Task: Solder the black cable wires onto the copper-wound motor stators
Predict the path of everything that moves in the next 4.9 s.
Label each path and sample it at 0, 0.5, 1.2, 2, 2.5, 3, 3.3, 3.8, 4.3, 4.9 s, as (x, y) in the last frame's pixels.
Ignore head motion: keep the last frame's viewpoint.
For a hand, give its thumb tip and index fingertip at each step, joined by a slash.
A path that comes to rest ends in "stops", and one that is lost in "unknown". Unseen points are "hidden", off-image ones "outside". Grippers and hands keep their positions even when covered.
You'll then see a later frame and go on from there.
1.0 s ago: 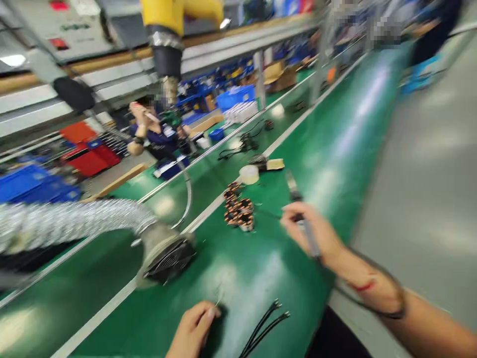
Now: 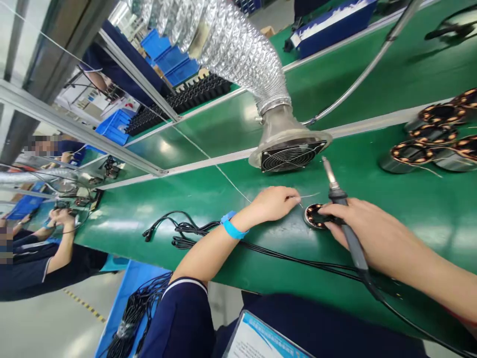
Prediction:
soldering iron: (346, 221) (340, 210) (344, 209) (351, 210) (449, 213) (462, 225) (426, 231) (415, 234) (381, 220) (390, 242)
copper-wound motor stator: (316, 216) (319, 214) (325, 213) (331, 211) (337, 206) (337, 206) (337, 206) (337, 206) (333, 205) (331, 206)
black power cable: (205, 228) (205, 228) (205, 228) (205, 228) (224, 231) (236, 229) (235, 230) (237, 230) (222, 227) (222, 225)
thin solder wire: (235, 187) (230, 190) (230, 190) (230, 190) (232, 206) (233, 211) (250, 200) (257, 190) (240, 192) (239, 191)
left hand: (299, 198)/(301, 203) (309, 201)/(308, 212) (297, 211)/(301, 220) (318, 231)/(318, 235) (315, 250)/(313, 254) (311, 240)/(301, 239) (332, 230)/(328, 243) (370, 248)/(336, 250) (321, 211)/(311, 215) (305, 203)/(300, 207)
right hand: (326, 222)/(315, 216) (316, 223)/(315, 207) (318, 222)/(321, 204) (324, 220)/(324, 198) (395, 218)/(393, 192) (397, 222)/(405, 197) (375, 224)/(367, 202) (363, 233)/(355, 207) (344, 215)/(344, 191) (358, 232)/(361, 226)

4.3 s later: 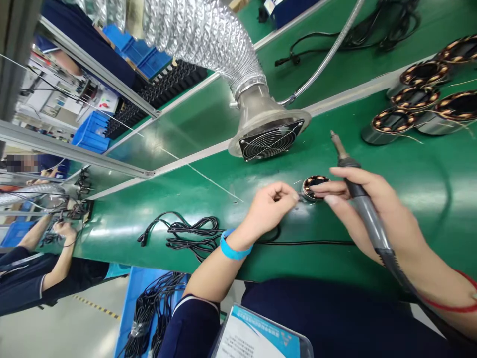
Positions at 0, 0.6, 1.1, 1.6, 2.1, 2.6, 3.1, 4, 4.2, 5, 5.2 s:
soldering iron: (361, 199) (371, 219) (364, 219) (365, 217) (371, 198) (336, 184) (327, 194) (384, 240) (385, 240) (369, 229) (355, 212)
thin solder wire: (220, 187) (222, 186) (224, 188) (225, 186) (224, 186) (220, 186) (223, 182) (223, 198) stops
left hand: (304, 195)/(295, 201) (290, 188)/(286, 193) (291, 188)/(286, 193) (291, 187)/(287, 192) (292, 187)/(287, 191) (289, 186)/(287, 191) (292, 192)/(293, 198) (297, 205)/(295, 210) (296, 205)/(294, 210) stops
right hand: (325, 198)/(324, 172) (341, 213)/(343, 206) (337, 214)/(335, 210) (338, 213)/(337, 210) (330, 190)/(328, 161) (306, 191)/(311, 162) (298, 192)/(301, 167) (351, 233)/(353, 231) (354, 234)/(355, 234) (340, 225)/(342, 217) (331, 212)/(325, 182)

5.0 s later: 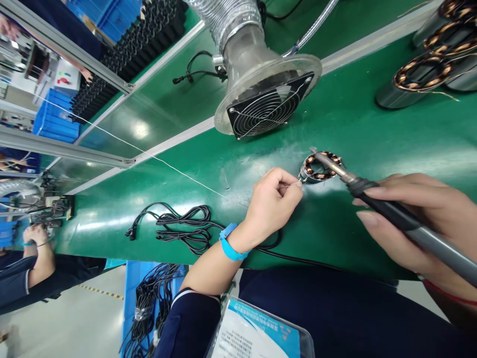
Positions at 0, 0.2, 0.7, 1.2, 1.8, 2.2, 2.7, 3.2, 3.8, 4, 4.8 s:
soldering iron: (395, 214) (380, 193) (354, 185) (357, 183) (351, 190) (351, 184) (357, 185) (361, 187) (359, 188) (352, 189) (351, 181)
thin solder wire: (209, 188) (209, 188) (208, 187) (215, 177) (212, 179) (213, 172) (216, 174) (217, 162) (210, 183) (212, 176) (218, 175)
left hand: (298, 185)/(295, 190) (299, 184)/(295, 189) (301, 183)/(297, 187) (307, 186)/(310, 190) (300, 185)/(300, 192) (274, 160)/(276, 162) (314, 184)/(299, 187) (314, 190)/(309, 188) (303, 190)/(296, 192) (304, 189)/(296, 192) (293, 182)/(293, 187)
right hand: (354, 209)/(358, 200) (345, 194)/(340, 157) (318, 181)/(314, 153) (314, 178)/(312, 149) (311, 182)/(306, 156) (314, 181)/(316, 150) (316, 183)/(320, 146) (316, 182)/(317, 154) (313, 181)/(314, 155) (314, 178)/(311, 158) (316, 172)/(306, 151)

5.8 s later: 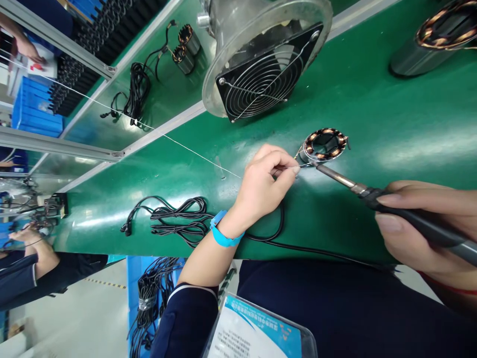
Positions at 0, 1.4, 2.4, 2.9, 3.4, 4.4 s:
soldering iron: (414, 217) (426, 164) (364, 161) (350, 159) (360, 167) (357, 165)
copper-wound motor stator: (323, 147) (323, 147) (319, 145) (315, 152) (321, 165) (317, 164)
thin solder wire: (215, 164) (214, 164) (216, 163) (203, 160) stops
left hand: (296, 168)/(295, 173) (297, 165)/(295, 171) (300, 164)/(301, 167) (299, 164)/(289, 169) (305, 160)/(291, 166) (302, 160)/(294, 169)
right hand: (367, 211)/(368, 208) (354, 157)/(347, 127) (318, 159)/(318, 125) (316, 163)/(313, 126) (317, 169)/(319, 133) (318, 166)/(319, 135)

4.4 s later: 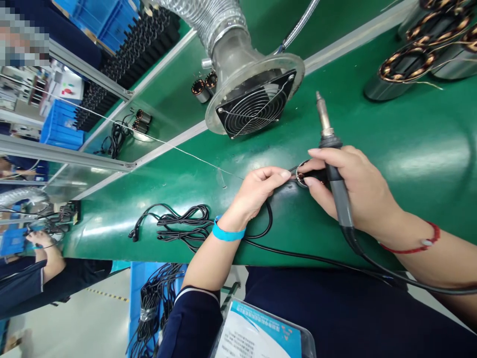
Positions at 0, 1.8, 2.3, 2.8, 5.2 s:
soldering iron: (335, 176) (354, 176) (365, 157) (378, 135) hidden
copper-wound motor stator: (309, 175) (212, 149) stops
black power cable: (188, 237) (188, 237) (188, 237) hidden (196, 231)
copper-wound motor stator: (201, 91) (201, 91) (152, 111) (142, 110) hidden
copper-wound motor stator: (212, 82) (212, 82) (162, 109) (153, 111) hidden
left hand: (292, 171)/(286, 179) (181, 141)/(185, 139) (180, 118)/(173, 112) (170, 115)/(163, 116) (227, 290)/(230, 293)
right hand: (306, 177)/(301, 151) (312, 174)/(314, 152) unknown

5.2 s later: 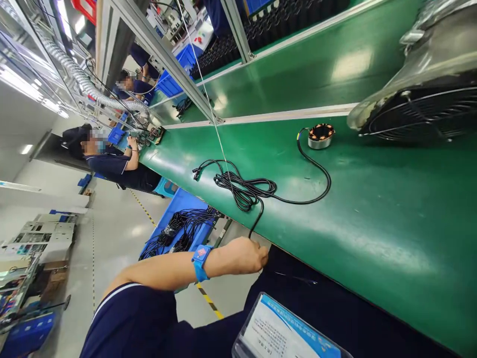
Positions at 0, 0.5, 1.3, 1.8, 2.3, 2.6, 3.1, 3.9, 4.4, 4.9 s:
black power cable: (246, 199) (247, 201) (255, 193) (253, 191) (253, 191) (253, 191) (253, 191) (251, 195) (267, 189) (268, 189)
thin solder wire: (224, 154) (233, 188) (282, 161) (297, 144) stops
left hand: (257, 258)/(255, 261) (276, 257)/(270, 252) (360, 201)/(350, 210) (398, 195)/(403, 202) (460, 195)/(429, 206) (403, 209)/(396, 214) (437, 220)/(416, 219) (409, 252)/(404, 247) (446, 242)/(415, 243) outside/(455, 234)

